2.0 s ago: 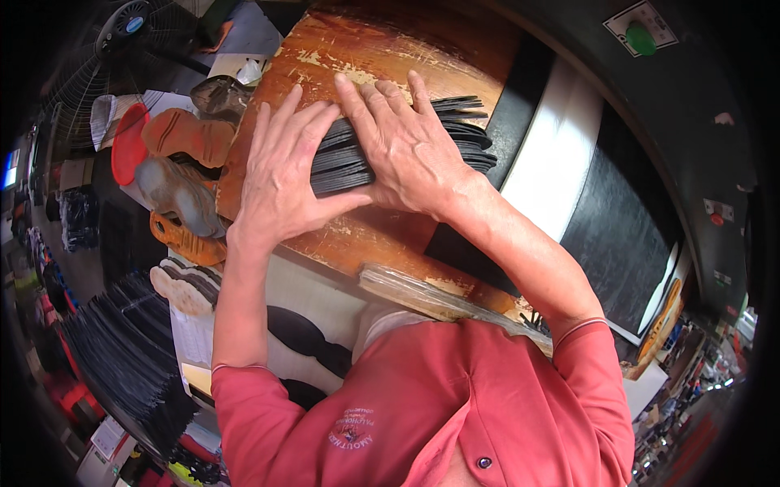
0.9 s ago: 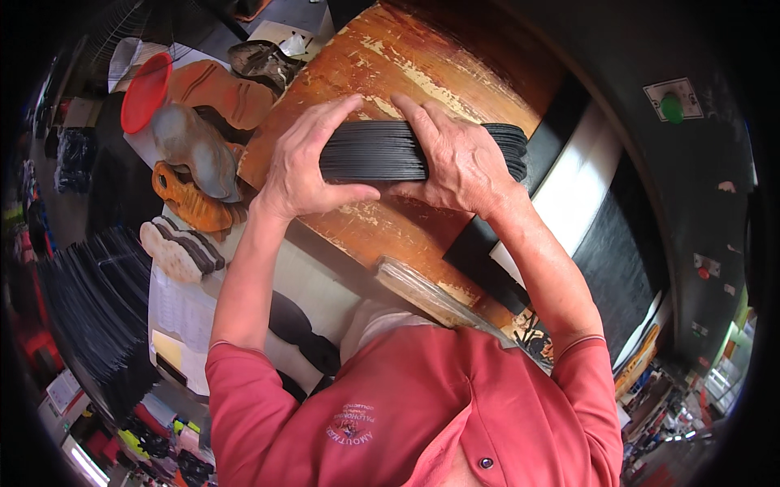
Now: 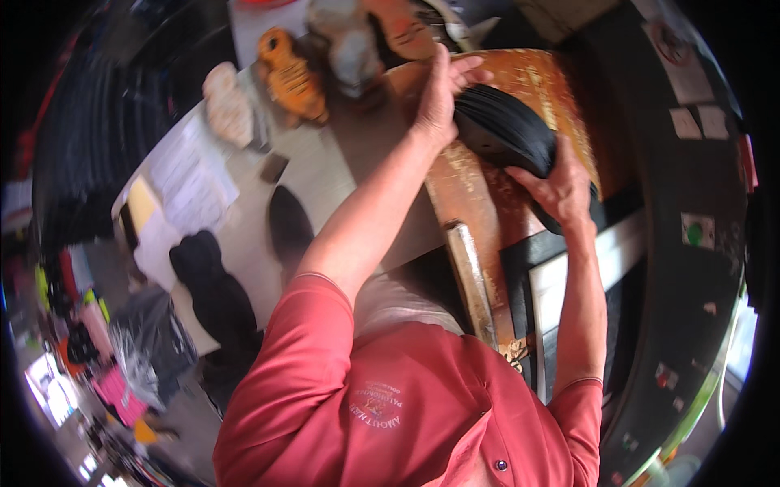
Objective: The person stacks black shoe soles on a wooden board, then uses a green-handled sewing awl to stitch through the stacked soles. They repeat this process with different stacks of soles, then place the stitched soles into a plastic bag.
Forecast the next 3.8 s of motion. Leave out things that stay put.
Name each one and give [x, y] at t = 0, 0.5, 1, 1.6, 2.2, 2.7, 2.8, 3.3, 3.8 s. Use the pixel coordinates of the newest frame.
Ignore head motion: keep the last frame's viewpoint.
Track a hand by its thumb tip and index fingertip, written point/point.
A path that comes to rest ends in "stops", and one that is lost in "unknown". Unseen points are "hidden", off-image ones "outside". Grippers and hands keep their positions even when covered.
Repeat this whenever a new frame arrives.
stack of black slotted shoe soles: [526, 144] [420, 272] [298, 335] [231, 346] [206, 310] [208, 297] [207, 296] [200, 300] [202, 290]
left hand: [437, 43]/[482, 64] [405, 261]/[394, 204] [268, 313]/[281, 288] [236, 376]/[227, 338] [225, 332]/[233, 318] [220, 335]/[224, 337] [208, 327]/[210, 327] [169, 265]/[187, 241] [175, 270]/[186, 250]
right hand: [514, 170]/[546, 137] [423, 320]/[449, 237] [312, 358]/[318, 311] [239, 374]/[227, 334] [203, 303]/[190, 298] [209, 300]/[222, 262] [206, 303]/[220, 265] [177, 256]/[198, 224] [207, 255]/[222, 223]

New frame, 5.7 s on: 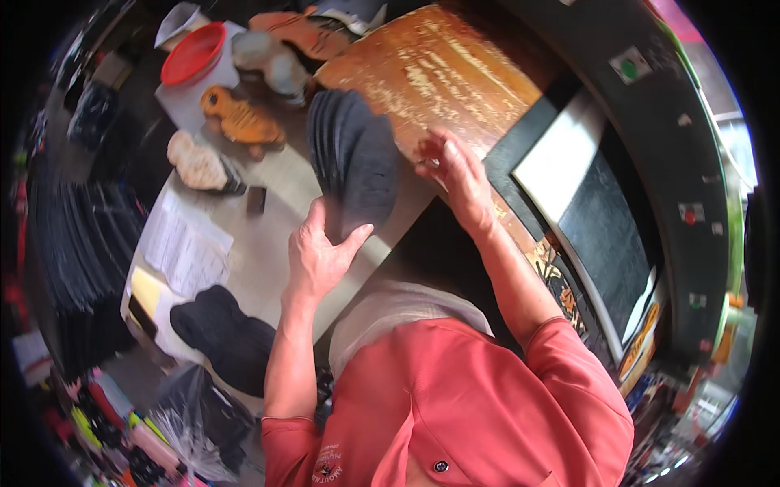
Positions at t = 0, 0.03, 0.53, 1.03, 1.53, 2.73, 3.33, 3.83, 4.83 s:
stack of black slotted shoe soles: [353, 177] [367, 166] [481, 117] [482, 124] [477, 134] [454, 110] [458, 105] [523, 133] [503, 145]
green-handled tool with metal nozzle and hose: hidden hidden hidden hidden hidden [598, 161] [590, 199] [589, 172] [608, 184]
left hand: [363, 227]/[336, 212] [371, 223]/[342, 204] [441, 142]/[437, 105] [483, 148]/[478, 105] [481, 153]/[476, 119] [429, 63]/[447, 69] [436, 54]/[450, 58] [530, 87]/[533, 101] [513, 166]/[515, 107]
right hand: [437, 151]/[423, 137] [458, 131]/[442, 114] [549, 96]/[528, 92] [521, 107]/[498, 99] [514, 109]/[496, 106] [584, 166]/[591, 163] [582, 201]/[590, 206] [589, 186]/[598, 182] [606, 195]/[611, 199]

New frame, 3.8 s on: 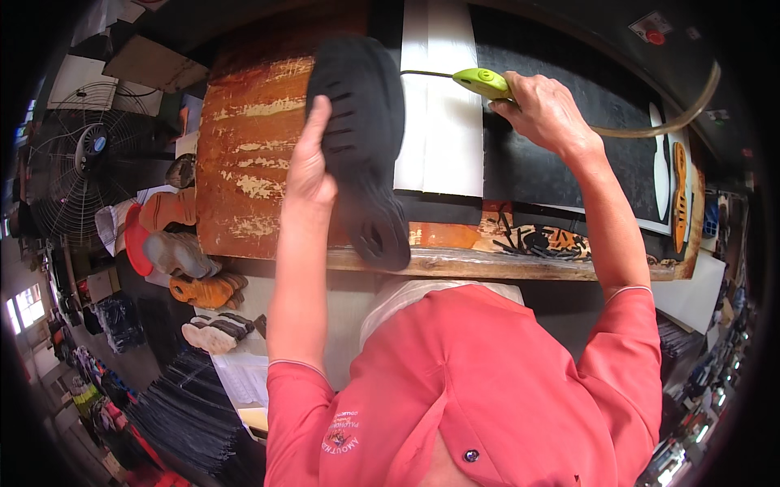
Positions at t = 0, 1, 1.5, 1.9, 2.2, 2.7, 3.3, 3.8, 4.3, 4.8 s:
stack of black slotted shoe soles: [362, 146] [373, 146] [379, 144] [387, 163] [388, 172] [387, 174] [369, 171] [374, 170] [346, 178] [332, 175]
green-handled tool with metal nozzle and hose: [487, 84] [517, 86] [503, 103] [518, 102] [523, 105] [516, 117] [524, 128] [532, 148] [491, 190] [467, 172]
left hand: [319, 97]/[349, 89] [398, 163]/[345, 106] [368, 172]/[326, 103] [371, 201]/[329, 136] [390, 206]/[346, 147] [388, 175]/[363, 126] [389, 158]/[365, 111] [358, 154]/[333, 111] [284, 156]/[265, 133] [279, 155]/[262, 132]
right hand: [500, 103]/[509, 85] [524, 105]/[537, 100] [512, 120]/[528, 115] [524, 121]/[537, 113] [528, 125]/[537, 114] [527, 136]/[534, 121] [535, 144]/[545, 129] [550, 162]/[551, 145] [500, 200]/[509, 186] [482, 176]/[489, 158]

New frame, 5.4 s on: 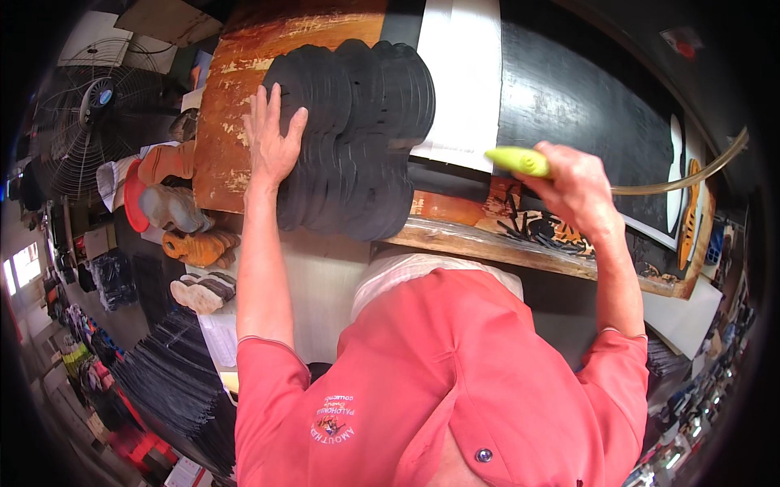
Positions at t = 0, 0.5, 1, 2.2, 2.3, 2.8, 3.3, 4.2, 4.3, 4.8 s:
green-handled tool with metal nozzle and hose: [522, 161] [548, 168] [558, 154] [503, 107] [493, 128] [532, 134] [533, 157] [431, 149] [450, 117] [540, 131]
left hand: [304, 113]/[274, 84] [305, 112]/[274, 82] [293, 108]/[279, 82] [279, 96]/[267, 73] [280, 95]/[268, 73] [284, 96]/[269, 73] [284, 96]/[269, 72] [271, 95]/[258, 75] [274, 97]/[259, 75] [277, 97]/[264, 75]
right hand: [531, 164]/[542, 153] [551, 179]/[560, 167] [555, 167]/[566, 159] [505, 123]/[520, 116] [502, 131]/[513, 121] [529, 148]/[541, 133] [533, 175]/[551, 162] [441, 161]/[458, 147] [454, 132]/[468, 120] [545, 146]/[568, 142]

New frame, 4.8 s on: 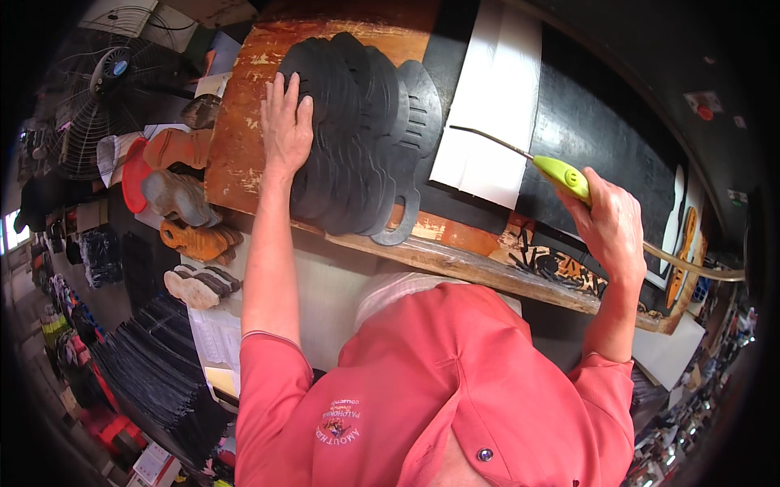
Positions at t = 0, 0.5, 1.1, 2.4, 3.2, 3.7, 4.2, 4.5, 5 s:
stack of black slotted shoe soles: [356, 134] [356, 134] [356, 134] hidden [373, 135] [372, 134] [368, 114] [330, 76] [343, 137]
green-handled tool with metal nozzle and hose: [563, 177] [516, 223] [458, 159] hidden hidden hidden hidden hidden hidden
left hand: [307, 99]/[295, 74] [297, 98]/[288, 74] [298, 101]/[292, 77] [307, 107]/[299, 84] [310, 102]/[301, 78] [311, 102]/[303, 79] [318, 92]/[325, 85] [301, 114]/[292, 91] [349, 145]/[322, 102]
right hand: [565, 191]/[587, 190] [523, 234]/[543, 227] [463, 173]/[482, 162] unknown

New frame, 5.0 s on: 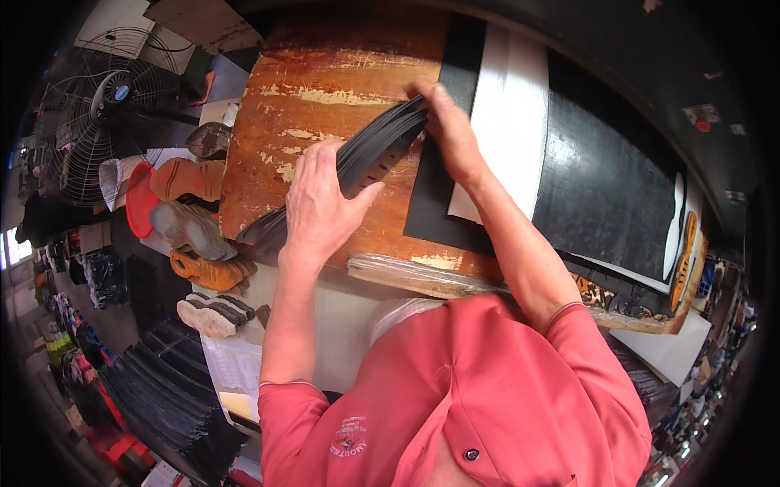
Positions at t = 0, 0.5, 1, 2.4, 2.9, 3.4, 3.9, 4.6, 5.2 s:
stack of black slotted shoe soles: [353, 164] [348, 180] [308, 173] [346, 164] [327, 178] [338, 338] [330, 420] [324, 431] [311, 424]
left hand: [369, 182]/[341, 139] [382, 177]/[356, 144] [215, 208]/[194, 165] [323, 206]/[274, 162] [321, 209]/[280, 182] [283, 388]/[277, 355] [295, 451]/[284, 435] [347, 460]/[338, 444] [356, 442]/[368, 440]
right hand: [430, 89]/[408, 90] [395, 107]/[385, 90] [370, 194]/[367, 154] [347, 204]/[330, 113] [348, 207]/[347, 157] [355, 381]/[342, 339] [344, 455]/[326, 429] [305, 450]/[293, 442] [298, 445]/[294, 457]

